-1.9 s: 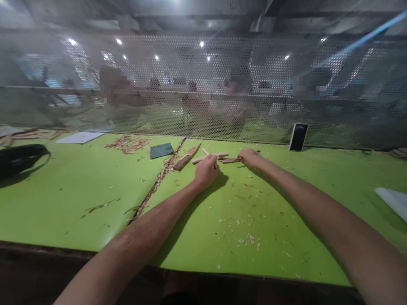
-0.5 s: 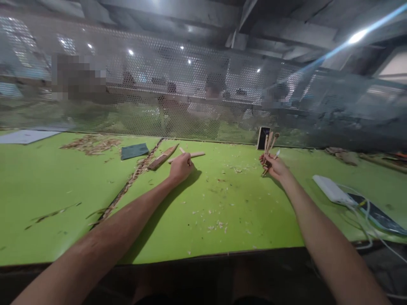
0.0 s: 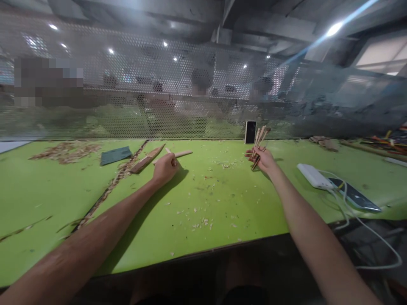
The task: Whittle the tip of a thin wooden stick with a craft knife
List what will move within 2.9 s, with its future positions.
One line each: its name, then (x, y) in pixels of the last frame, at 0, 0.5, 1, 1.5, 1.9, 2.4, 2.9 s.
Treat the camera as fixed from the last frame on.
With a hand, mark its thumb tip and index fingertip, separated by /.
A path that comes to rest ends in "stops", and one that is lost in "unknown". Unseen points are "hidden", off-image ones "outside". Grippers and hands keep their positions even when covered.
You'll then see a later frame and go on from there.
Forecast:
right hand: (251, 145)/(249, 147) (249, 147)/(248, 150) (246, 153)/(249, 150) stops

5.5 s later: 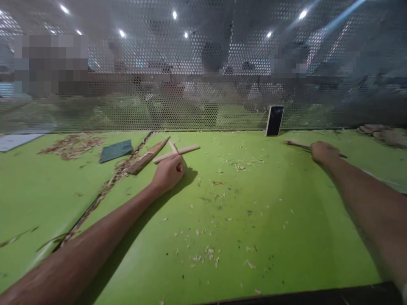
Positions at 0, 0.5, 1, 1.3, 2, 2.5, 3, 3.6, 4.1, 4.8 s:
thin pale wooden stick: (175, 150) (172, 150) (195, 143) (207, 148) (232, 154) (227, 159) (228, 157) (227, 156) (226, 157) (232, 160)
craft knife with yellow handle: hidden hidden (243, 154) (224, 165) (243, 164) (247, 167) (246, 167) (246, 170) (245, 171) (249, 165)
left hand: (179, 167)/(176, 170) (179, 166)/(179, 169) (195, 164)/(196, 168) (202, 170)/(202, 173) (205, 172)/(198, 176) (198, 168)/(200, 164) (198, 170)/(200, 167) (198, 166)/(199, 166) (196, 167)/(197, 169) (206, 178)/(208, 178)

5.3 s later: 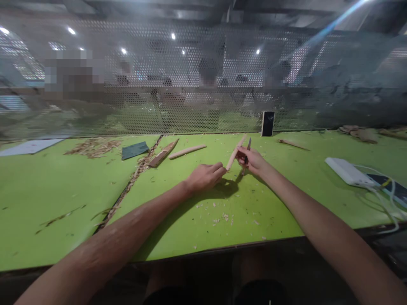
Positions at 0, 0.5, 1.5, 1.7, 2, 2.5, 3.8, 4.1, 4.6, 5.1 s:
thin pale wooden stick: (236, 152) (232, 146) (226, 149) (225, 148) (225, 147) (223, 163) (208, 155) (219, 162) (200, 169) (199, 173)
craft knife with yellow handle: (246, 155) (240, 157) (233, 159) (232, 160) (232, 161) (228, 165) (231, 163) (234, 170) (236, 178) (235, 157)
left hand: (222, 174)/(223, 174) (222, 175)/(221, 175) (224, 176)/(225, 171) (225, 177)/(225, 172) (226, 177)/(225, 169) (223, 171)/(224, 169) (205, 156)/(204, 158) (224, 175)/(227, 171) (223, 173)/(222, 171) (218, 171)/(217, 173)
right hand: (232, 147)/(238, 152) (225, 156)/(228, 159) (220, 159)/(224, 163) (220, 161)/(223, 164) (220, 160)/(220, 162) (218, 158)/(224, 169) (224, 162)/(222, 158) (218, 161)/(219, 162) (214, 167)/(215, 169) (226, 157)/(225, 161)

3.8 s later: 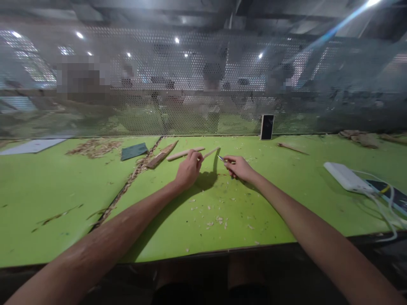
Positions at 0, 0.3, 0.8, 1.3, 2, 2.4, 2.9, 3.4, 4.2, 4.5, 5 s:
thin pale wooden stick: (205, 157) (216, 163) (196, 171) (196, 175) (205, 174) (205, 180) (206, 182) stops
craft knife with yellow handle: (228, 165) (230, 172) (232, 180) (232, 160) (237, 173) (230, 196) (228, 195) (226, 196) (224, 197) (225, 198) (229, 194)
left hand: (202, 157)/(201, 160) (220, 177)/(223, 174) (220, 175)/(218, 173) (215, 173)/(214, 174) (215, 182)/(218, 182) (214, 191)/(218, 190) (217, 191)/(216, 190) (215, 188)/(215, 189) (213, 189)/(214, 190) stops
right hand: (221, 164)/(219, 160) (215, 163)/(216, 164) (211, 169)/(212, 170) (223, 159)/(222, 163) (230, 173)/(225, 176) (230, 196)/(220, 199) (229, 195)/(218, 199) (227, 196)/(218, 200) (224, 198)/(219, 202) (223, 197)/(223, 201) (229, 192)/(225, 196)

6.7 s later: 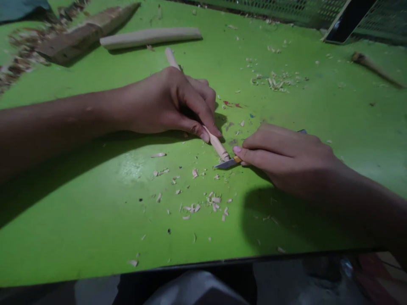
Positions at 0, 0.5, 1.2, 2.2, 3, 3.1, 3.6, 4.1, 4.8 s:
right hand: (244, 156)/(235, 162) (239, 153)/(238, 168) (237, 153)/(249, 165) (227, 149)/(254, 161) (236, 160)/(233, 164) (242, 161)/(236, 163) (239, 163)/(248, 170) (240, 161)/(247, 169) (234, 157)/(249, 169)

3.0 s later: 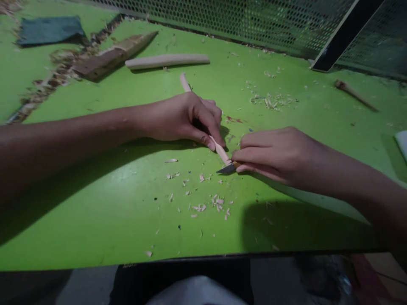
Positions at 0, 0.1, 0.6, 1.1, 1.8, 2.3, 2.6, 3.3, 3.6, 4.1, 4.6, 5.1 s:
craft knife with yellow handle: (240, 164) (244, 165) (242, 165) (242, 165) (239, 161) (238, 154) (244, 157) (239, 161) (238, 159) (239, 161) (239, 162) (235, 160)
left hand: (223, 151)/(223, 146) (223, 151)/(224, 145) (223, 150)/(224, 146) (221, 150)/(224, 147) (218, 144)/(221, 144) (217, 144)/(220, 143) (218, 147)/(222, 143) (219, 146)/(220, 141) stops
right hand: (237, 167)/(234, 170) (241, 168)/(236, 170) (239, 170)/(247, 176) (240, 169)/(245, 176) (235, 165)/(247, 176) (234, 158)/(249, 171) (238, 162)/(246, 168) (235, 163)/(244, 172) (235, 158)/(247, 171) (237, 164)/(241, 169) (236, 161)/(242, 172) (233, 160)/(241, 170)

